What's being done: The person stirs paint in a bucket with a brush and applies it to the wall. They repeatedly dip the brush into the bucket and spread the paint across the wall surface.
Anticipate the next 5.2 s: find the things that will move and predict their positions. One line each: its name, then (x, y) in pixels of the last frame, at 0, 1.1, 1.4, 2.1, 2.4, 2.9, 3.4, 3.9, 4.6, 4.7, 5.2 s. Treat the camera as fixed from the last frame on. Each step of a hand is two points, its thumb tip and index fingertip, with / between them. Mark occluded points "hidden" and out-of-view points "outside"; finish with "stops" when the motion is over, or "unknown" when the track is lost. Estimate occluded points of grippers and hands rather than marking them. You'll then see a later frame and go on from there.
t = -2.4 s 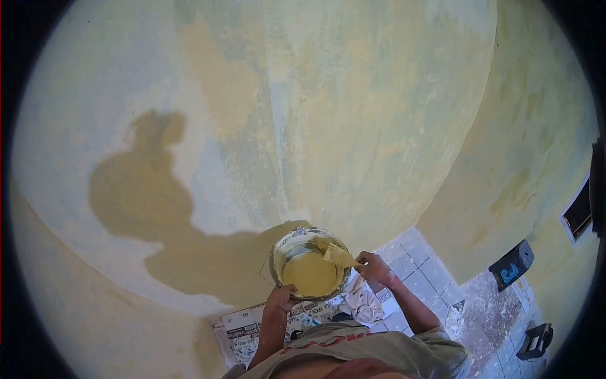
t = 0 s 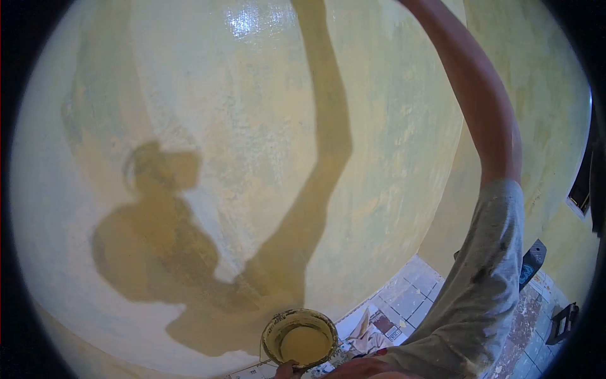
paintbrush: hidden hidden (255, 56) (339, 166) (358, 194) (364, 120) (319, 299) (301, 318) (296, 323) (300, 319) (312, 304)

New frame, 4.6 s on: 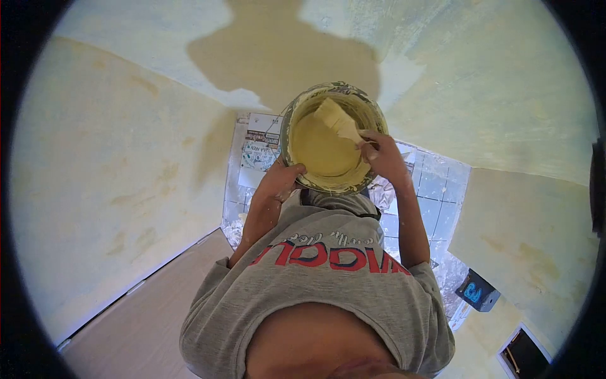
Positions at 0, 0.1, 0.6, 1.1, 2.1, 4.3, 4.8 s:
paintbrush: (347, 129) (357, 128) (393, 127) (359, 123) (368, 142) hidden hidden
right hand: (361, 143)/(359, 138) (373, 146)/(367, 145) (404, 154)/(402, 140) (368, 145)/(368, 135) (383, 158)/(384, 149) unknown

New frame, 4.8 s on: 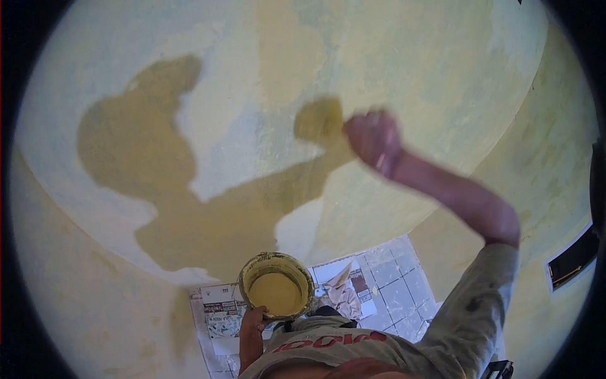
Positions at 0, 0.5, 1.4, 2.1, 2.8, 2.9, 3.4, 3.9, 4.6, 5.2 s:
bucket of yellow paint: (276, 286) (277, 289) hidden (279, 288) (261, 304) (256, 304) (264, 304) (257, 286) (239, 263) (244, 266)
paintbrush: (339, 126) outside hidden (347, 230) (302, 259) (298, 261) (285, 268) (268, 259) (250, 276) (246, 270)
right hand: (355, 135)/(355, 133) outside unknown

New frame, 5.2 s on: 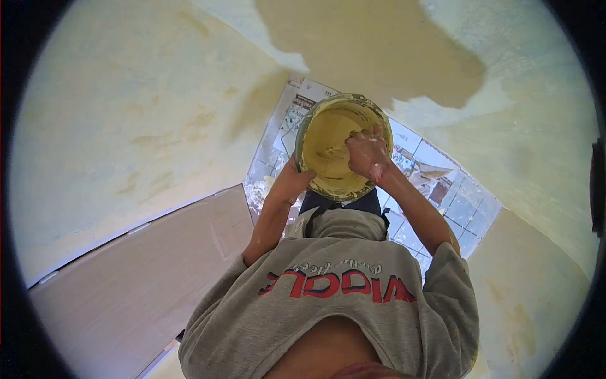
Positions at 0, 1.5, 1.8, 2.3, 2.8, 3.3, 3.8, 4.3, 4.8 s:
bucket of yellow paint: (341, 147) (359, 149) (343, 157) (338, 157) (334, 155) (335, 138) (342, 132) stops
paintbrush: (341, 150) (386, 175) (361, 159) (331, 144) (352, 172) (585, 199) (533, 153) (590, 181) hidden
left hand: (315, 170)/(314, 150) (322, 153)/(326, 149) (310, 156)/(318, 143) (294, 162)/(304, 149) (290, 159)/(298, 148) (290, 148)/(297, 141) (304, 145)/(308, 141) (306, 148)/(308, 143) (306, 153)/(309, 148)
right hand: (358, 157)/(354, 151) (385, 185)/(394, 186) (366, 167)/(364, 168) (325, 156)/(318, 160) (350, 184)/(351, 178) (552, 223)/(568, 219) (520, 178)/(525, 170) (568, 211)/(578, 198) unknown

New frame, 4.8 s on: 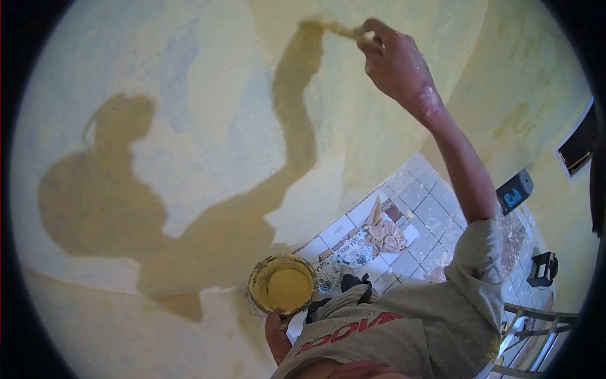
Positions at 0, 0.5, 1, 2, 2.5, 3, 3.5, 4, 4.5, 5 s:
bucket of yellow paint: (283, 285) (285, 287) (281, 288) (281, 290) (289, 285) (332, 266) (346, 254) (334, 249) (324, 248) (324, 249)
paintbrush: (347, 32) (344, 152) (301, 128) (312, 198) (370, 257) (415, 249) (428, 245) (355, 234) (326, 240) (327, 241)
left hand: (281, 309)/(282, 306) (283, 312)/(283, 310) (279, 309)/(281, 307) (275, 312)/(277, 310) (280, 302)/(282, 299) (334, 282)/(333, 280) (339, 268)/(339, 268) (336, 262)/(332, 263) (326, 261)/(324, 260) (310, 257)/(308, 262)
right hand: (369, 58)/(363, 47) (361, 157)/(357, 151) (317, 153)/(310, 136) (318, 210)/(319, 203) (369, 267)/(369, 271) (412, 254)/(409, 256) (430, 250)/(427, 252) (359, 242)/(358, 242) (330, 241)/(331, 239) (331, 247)/(331, 245)

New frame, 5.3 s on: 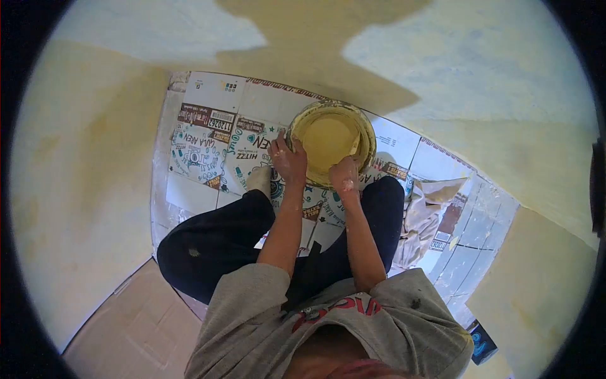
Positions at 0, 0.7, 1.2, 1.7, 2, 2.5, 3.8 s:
paintbrush: (354, 148) (337, 128) (328, 138) (372, 169) (532, 210) hidden (532, 161)
left hand: (294, 138)/(283, 135) (289, 148)/(280, 146) (286, 143)/(271, 141) (256, 105)/(251, 81) (260, 76)/(269, 68) (235, 63)/(249, 58) (228, 78)/(239, 67)
right hand: (333, 168)/(338, 166) (328, 148)/(340, 136) (339, 150)/(337, 145) (379, 185)/(369, 186) (510, 248)/(511, 231) unknown

